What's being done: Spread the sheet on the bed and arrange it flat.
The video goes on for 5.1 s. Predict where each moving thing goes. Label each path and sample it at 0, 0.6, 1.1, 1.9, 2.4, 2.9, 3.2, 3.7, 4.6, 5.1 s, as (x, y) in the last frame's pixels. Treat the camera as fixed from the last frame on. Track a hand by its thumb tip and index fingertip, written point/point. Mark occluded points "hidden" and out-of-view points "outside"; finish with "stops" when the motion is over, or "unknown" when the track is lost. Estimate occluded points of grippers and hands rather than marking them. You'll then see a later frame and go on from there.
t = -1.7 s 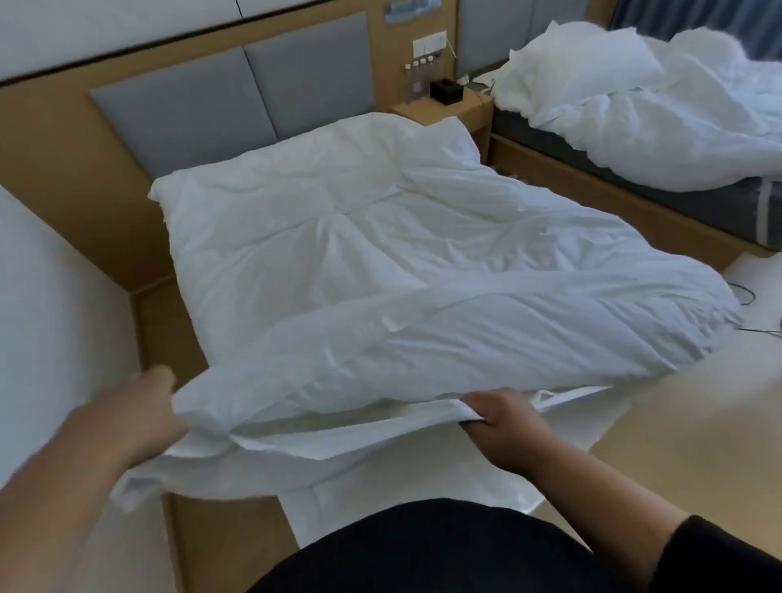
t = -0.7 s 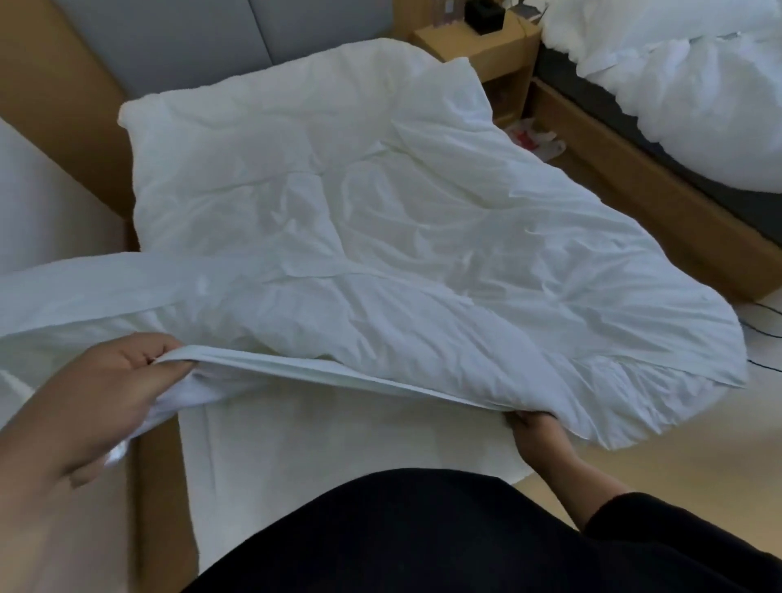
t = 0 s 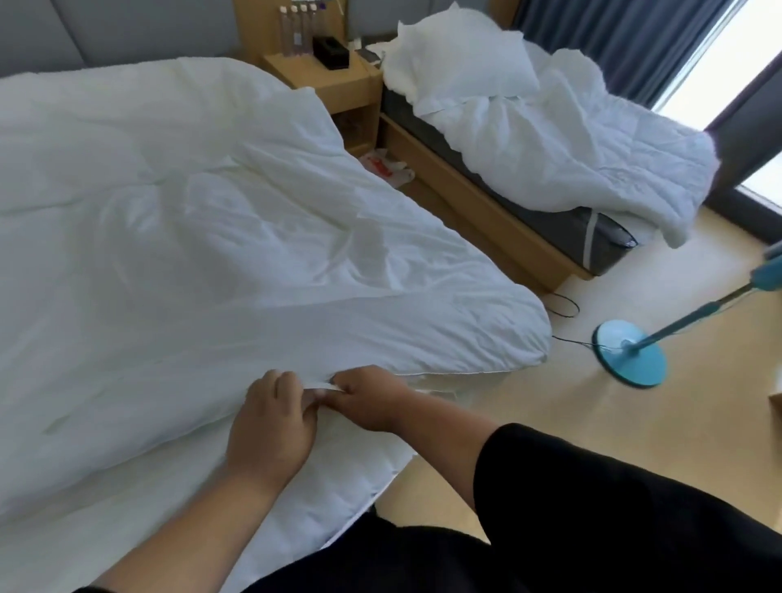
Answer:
white duvet in its cover: (220, 251) (345, 236) (359, 211) (374, 266) (249, 282) (249, 282) (249, 282) (196, 302) (212, 338) (236, 344)
left hand: (310, 405)/(293, 407) (340, 320)/(343, 340) (298, 355)/(300, 381) (425, 473)/(418, 492) outside outside outside outside outside outside
right hand: (313, 391)/(340, 410) (409, 368)/(404, 369) (526, 282)/(523, 288) (605, 328)/(611, 329) (551, 436)/(561, 433) (391, 474)/(399, 463) (231, 468)/(233, 439) (109, 462)/(93, 435) outside (389, 513)/(390, 511)

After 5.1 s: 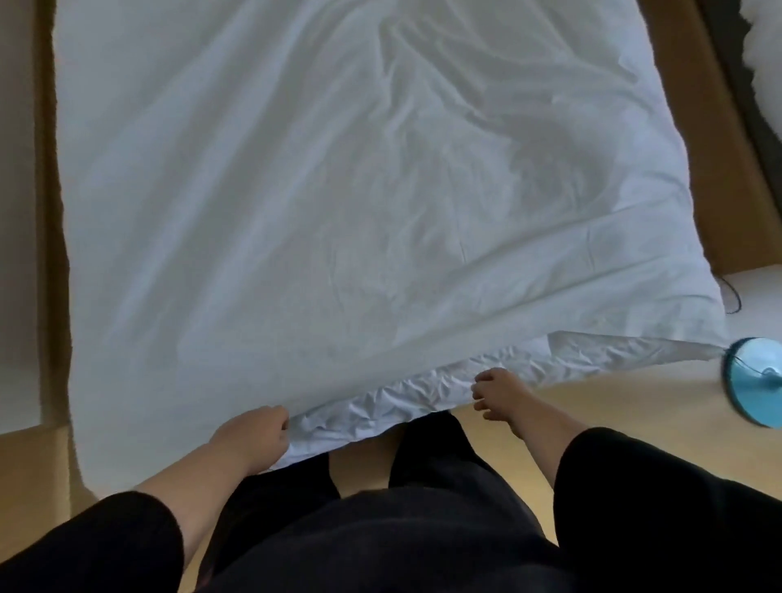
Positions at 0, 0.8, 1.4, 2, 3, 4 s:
white duvet in its cover: (373, 159) (434, 236) (525, 55) stops
left hand: (279, 433)/(280, 435) (375, 383)/(378, 377) (389, 487)/(382, 500) (541, 398)/(527, 405) outside outside
right hand: (479, 394)/(477, 391) (599, 389)/(591, 393) (614, 443)/(611, 448) (679, 431)/(671, 438) outside outside

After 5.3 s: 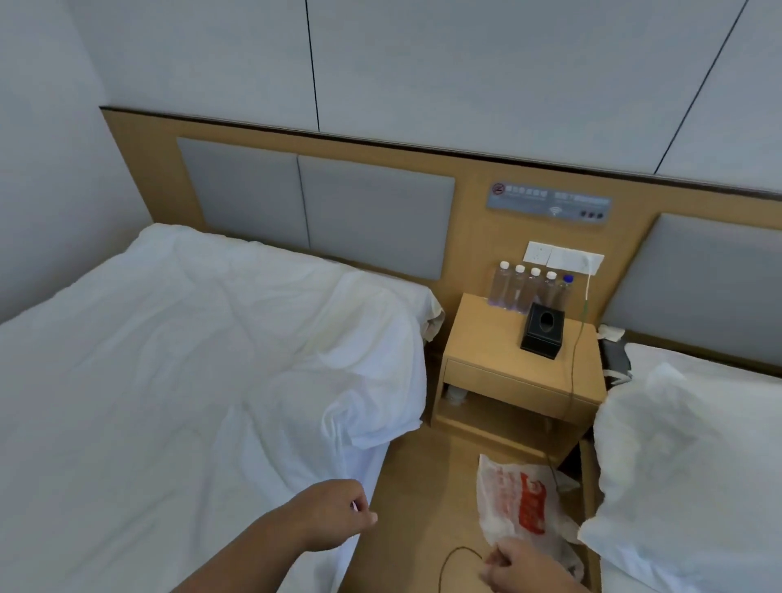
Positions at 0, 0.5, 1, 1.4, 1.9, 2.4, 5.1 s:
white duvet in its cover: (171, 403) (171, 403) (171, 403) (171, 403) (306, 265) (322, 228) (349, 274)
left hand: (377, 511)/(367, 518) (375, 373)/(371, 382) (371, 290)/(367, 298) (373, 301)/(369, 308) (386, 292)/(385, 297) (391, 267)/(387, 265) (326, 283)/(324, 280)

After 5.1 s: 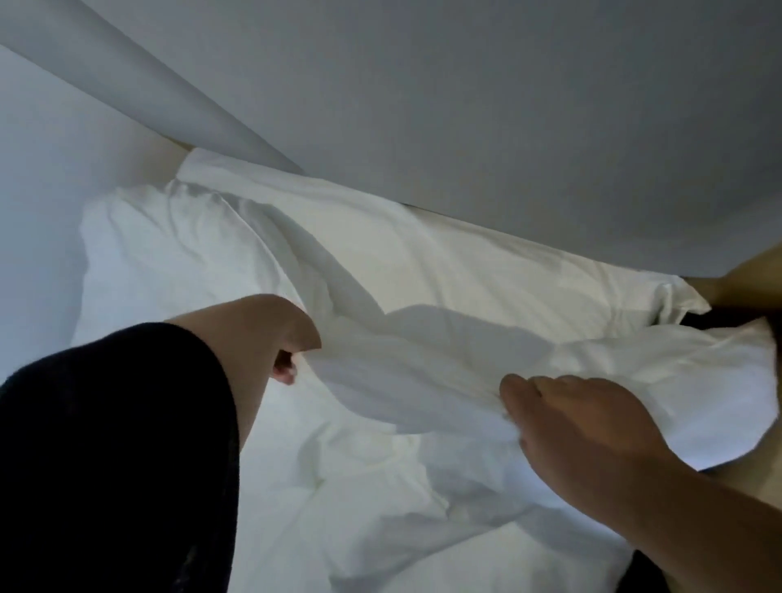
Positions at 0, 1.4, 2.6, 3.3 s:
white duvet in its cover: (330, 428) (335, 318) (308, 426) outside
left hand: (312, 376)/(300, 378) (506, 343)/(480, 293) (443, 413)/(414, 371) outside
right hand: (531, 425)/(537, 418) (623, 383)/(688, 356) (498, 294)/(530, 259) outside

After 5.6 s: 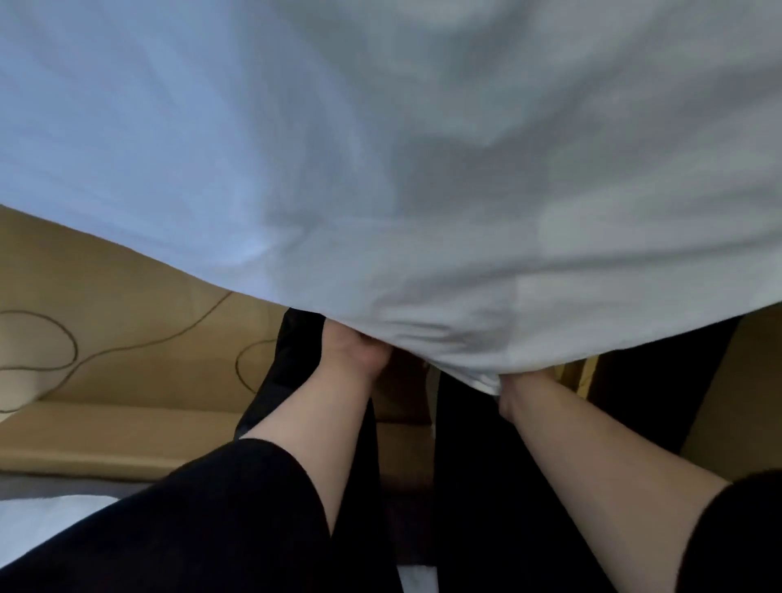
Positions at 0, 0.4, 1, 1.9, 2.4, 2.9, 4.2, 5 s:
white duvet in its cover: hidden (266, 89) outside hidden hidden hidden hidden hidden

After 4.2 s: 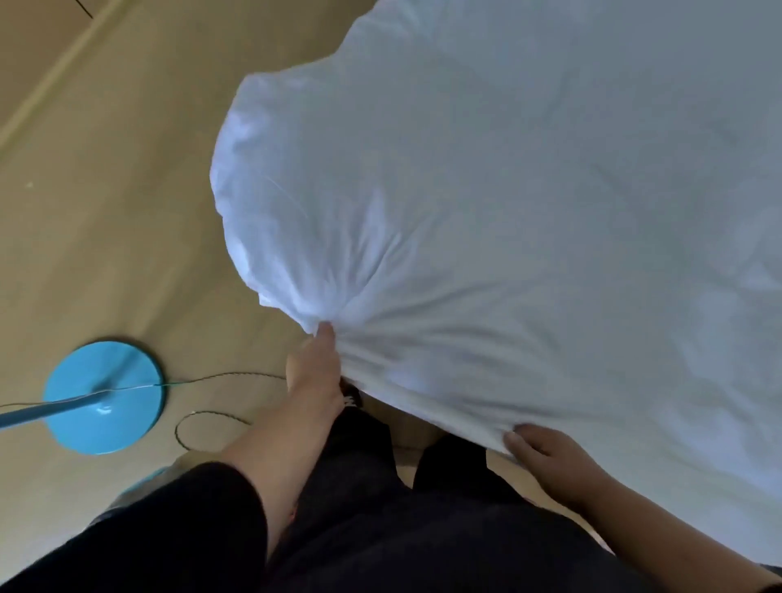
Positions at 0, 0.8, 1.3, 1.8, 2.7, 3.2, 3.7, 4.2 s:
white duvet in its cover: (562, 208) (506, 214) (490, 228) (390, 213) (347, 172) (540, 108) stops
left hand: (327, 327)/(343, 333) (349, 345)/(351, 337) (289, 326)/(284, 325) (190, 332)/(192, 344) outside/(41, 338) (48, 291)/(75, 312) (57, 63)/(81, 99) outside
right hand: (503, 436)/(519, 463) (414, 385)/(420, 404) (418, 406)/(414, 421) (273, 379)/(282, 367) (231, 390)/(255, 403) (278, 316)/(296, 329) (262, 115)/(268, 140) outside

